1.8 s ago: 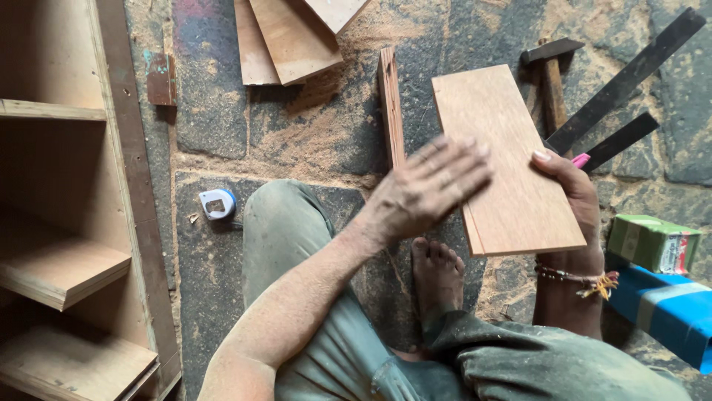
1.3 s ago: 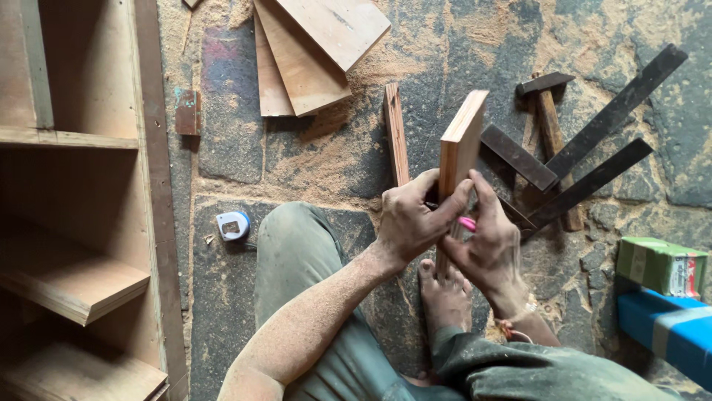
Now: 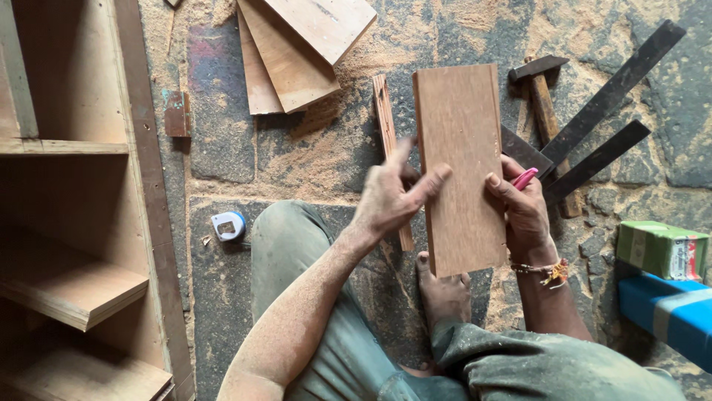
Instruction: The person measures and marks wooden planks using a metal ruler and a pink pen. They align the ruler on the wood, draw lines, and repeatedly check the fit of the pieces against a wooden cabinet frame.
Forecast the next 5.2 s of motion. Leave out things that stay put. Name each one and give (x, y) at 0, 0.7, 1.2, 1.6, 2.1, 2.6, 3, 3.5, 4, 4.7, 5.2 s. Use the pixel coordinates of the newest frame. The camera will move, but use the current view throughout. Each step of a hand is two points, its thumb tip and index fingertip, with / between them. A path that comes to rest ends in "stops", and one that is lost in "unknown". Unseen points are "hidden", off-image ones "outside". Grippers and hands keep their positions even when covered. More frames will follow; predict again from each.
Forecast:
plain plywood plank: (459, 167) (431, 166) (431, 160) (445, 154) (451, 202) (458, 168) (421, 160) (420, 166) (418, 162) (457, 126) (476, 127)
plywood plank with printed lettering: (390, 154) (390, 154) (393, 162) (393, 162) (390, 152) (390, 152) (388, 164) (360, 172) (352, 164) stops
pink pen: (524, 179) (470, 195) (464, 191) (476, 194) (481, 233) (519, 239) (445, 261) (437, 268) (434, 261) outside (606, 311)
left hand: (434, 169)/(418, 144) (440, 170)/(422, 155) (395, 138)/(384, 133) (401, 138)/(389, 130) (466, 226)/(439, 125) (440, 184)/(459, 135) (391, 150)/(360, 123) (344, 151)/(331, 130) (422, 190)/(407, 169) (430, 168)/(440, 133) (437, 147)/(456, 125)
right hand: (490, 175)/(481, 155) (429, 216)/(447, 168) (427, 196)/(441, 167) (450, 180)/(459, 165) (459, 210)/(472, 190) (479, 208)/(492, 187) (432, 239)/(445, 223) (422, 246)/(432, 227) (415, 248)/(433, 230) outside (539, 304)/(536, 255)

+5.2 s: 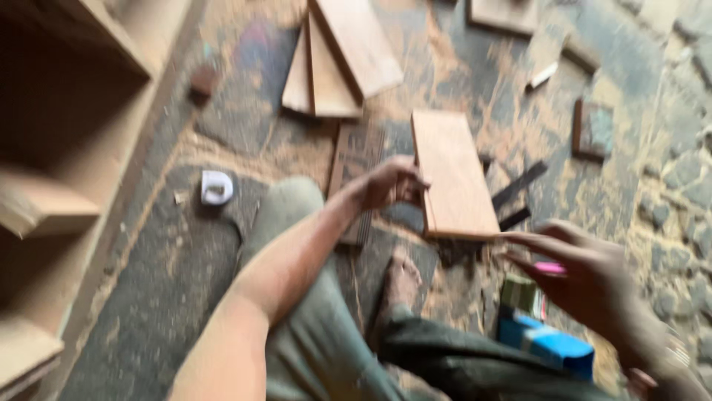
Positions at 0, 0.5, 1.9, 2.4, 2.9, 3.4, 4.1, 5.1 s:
plain plywood plank: (454, 175) (443, 155) (440, 160) (440, 145) (444, 140) (445, 143) (438, 156) (408, 173)
plywood plank with printed lettering: (354, 178) (354, 178) (354, 178) (354, 178) (354, 178) (354, 178) (354, 178) (367, 185)
pink pen: (548, 268) (435, 247) (400, 253) (469, 184) (465, 182) (468, 183) (475, 194) (413, 218)
left hand: (428, 179)/(437, 172) (411, 150)/(423, 157) (410, 140)/(427, 149) (396, 130)/(427, 131) (376, 129)/(420, 139) (381, 130)/(433, 137) (386, 128)/(420, 130) (371, 169)/(356, 172)
right hand: (508, 271)/(515, 235) (435, 236)/(420, 205) (403, 236)/(398, 207) (439, 182)/(457, 157) (436, 178)/(454, 157) (442, 182)/(456, 160) (451, 194)/(447, 181) (396, 212)/(413, 195)

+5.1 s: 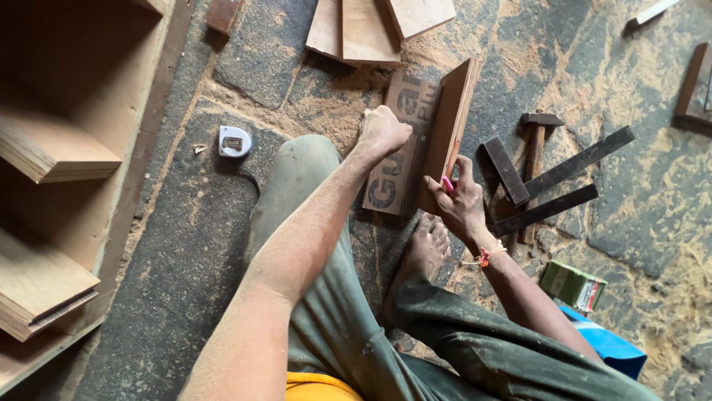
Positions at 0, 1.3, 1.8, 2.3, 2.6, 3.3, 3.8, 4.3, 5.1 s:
plain plywood plank: (448, 134) hidden (480, 147) (456, 139) (443, 138) (448, 150) (461, 144) (451, 139) (447, 137)
plywood plank with printed lettering: (400, 145) (460, 155) (496, 161) (431, 153) (421, 149) (405, 146) stops
pink pen: (447, 186) (501, 188) (503, 199) (453, 194) (446, 199) (474, 198) (496, 191) (446, 209) (458, 196)
left hand: (407, 126)/(390, 128) (445, 120)/(437, 136) (460, 115)/(474, 142) (460, 162)/(416, 118) (441, 155)/(412, 121) (430, 139)/(408, 122) (425, 133)/(405, 124) stops
right hand: (428, 178)/(451, 160) (483, 191)/(465, 178) (497, 210)/(475, 192) (427, 189)/(443, 182) (420, 197)/(421, 189) (445, 201)/(453, 211) (457, 191)/(463, 187) (422, 205)/(448, 191) (435, 190)/(456, 175)

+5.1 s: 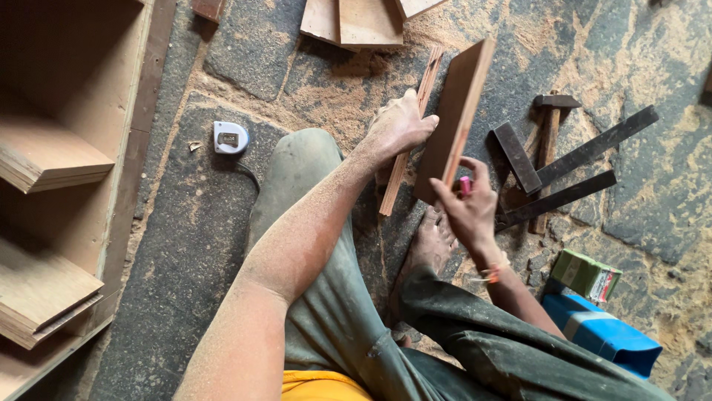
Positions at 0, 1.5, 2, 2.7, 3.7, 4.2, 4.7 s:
plain plywood plank: (454, 123) (484, 129) (513, 157) (498, 71) (437, 158) (432, 148) (440, 156)
plywood plank with printed lettering: (411, 131) (406, 130) (406, 131) (405, 133) (403, 134) (421, 140) (423, 141)
pink pen: (465, 185) (508, 170) (553, 103) (515, 128) (484, 170) (444, 188) (476, 178)
right hand: (441, 180)/(463, 163) (467, 193)/(518, 155) (547, 168)/(536, 113) (483, 126)/(503, 114) (455, 166)/(489, 143) (421, 179)/(436, 157) (451, 181)/(445, 167)

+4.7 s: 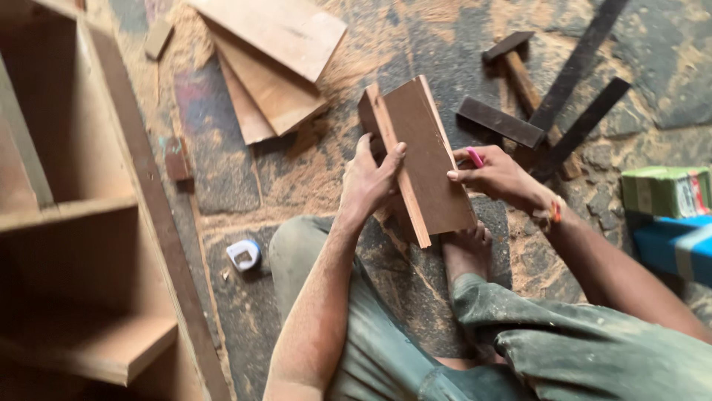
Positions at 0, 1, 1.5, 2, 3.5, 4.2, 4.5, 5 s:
plain plywood plank: (428, 158) (425, 159) (473, 163) (483, 182) (339, 138) (426, 139) (413, 142) (363, 153)
plywood plank with printed lettering: (394, 166) (385, 174) (402, 214) stops
pink pen: (475, 158) (475, 165) (541, 127) (538, 137) (540, 168) (543, 102) (538, 123) (419, 225)
left hand: (402, 146)/(367, 136) (389, 152)/(360, 133) (417, 177)/(432, 121) (437, 196)/(468, 132) (336, 144)/(324, 154) (384, 162)/(370, 182) (371, 147)/(359, 147) (326, 142)/(330, 117)
right hand: (450, 176)/(441, 163) (453, 191)/(447, 163) (506, 158)/(490, 147) (491, 169)/(483, 158) (494, 158)/(493, 142) (553, 75)/(503, 153) (484, 159)/(499, 177) (385, 234)/(380, 185)

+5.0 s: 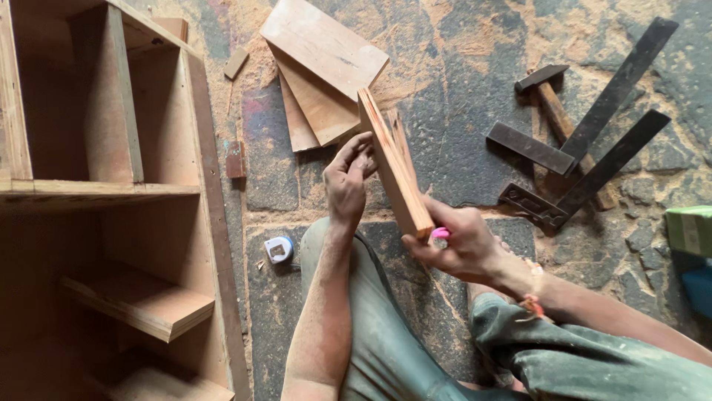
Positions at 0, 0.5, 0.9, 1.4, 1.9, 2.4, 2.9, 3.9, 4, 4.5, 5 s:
plain plywood plank: (394, 165) (389, 182) (391, 188) (391, 186) (392, 180) (436, 163) (442, 168) (459, 168) (455, 168) (377, 183) (401, 180)
plywood plank with printed lettering: (406, 156) (410, 173) (414, 181) (412, 178) (416, 179) (407, 168) (414, 172) (420, 168) (424, 169) (395, 178) (413, 177)
pink pen: (439, 234) (424, 255) (441, 242) (440, 237) (475, 205) (474, 219) (478, 200) (479, 186) (474, 186) (457, 195) (444, 191)
left hand: (362, 154)/(368, 133) (390, 167)/(372, 145) (395, 174)/(371, 150) (398, 171)/(383, 162) (413, 176)/(395, 157) (388, 158)/(414, 151) (392, 152)/(426, 152) (397, 149)/(416, 159) (399, 151)/(420, 160) (391, 164)/(368, 156) (418, 161)/(384, 155)
right hand: (406, 239)/(406, 193) (402, 267)/(408, 215) (417, 257)/(436, 218) (420, 243)/(425, 204) (441, 218)/(445, 192) (428, 236)/(443, 189) (446, 215)/(442, 175) (472, 198)/(445, 194) (464, 196)/(444, 198) (429, 211)/(432, 184) (414, 214)/(419, 181)

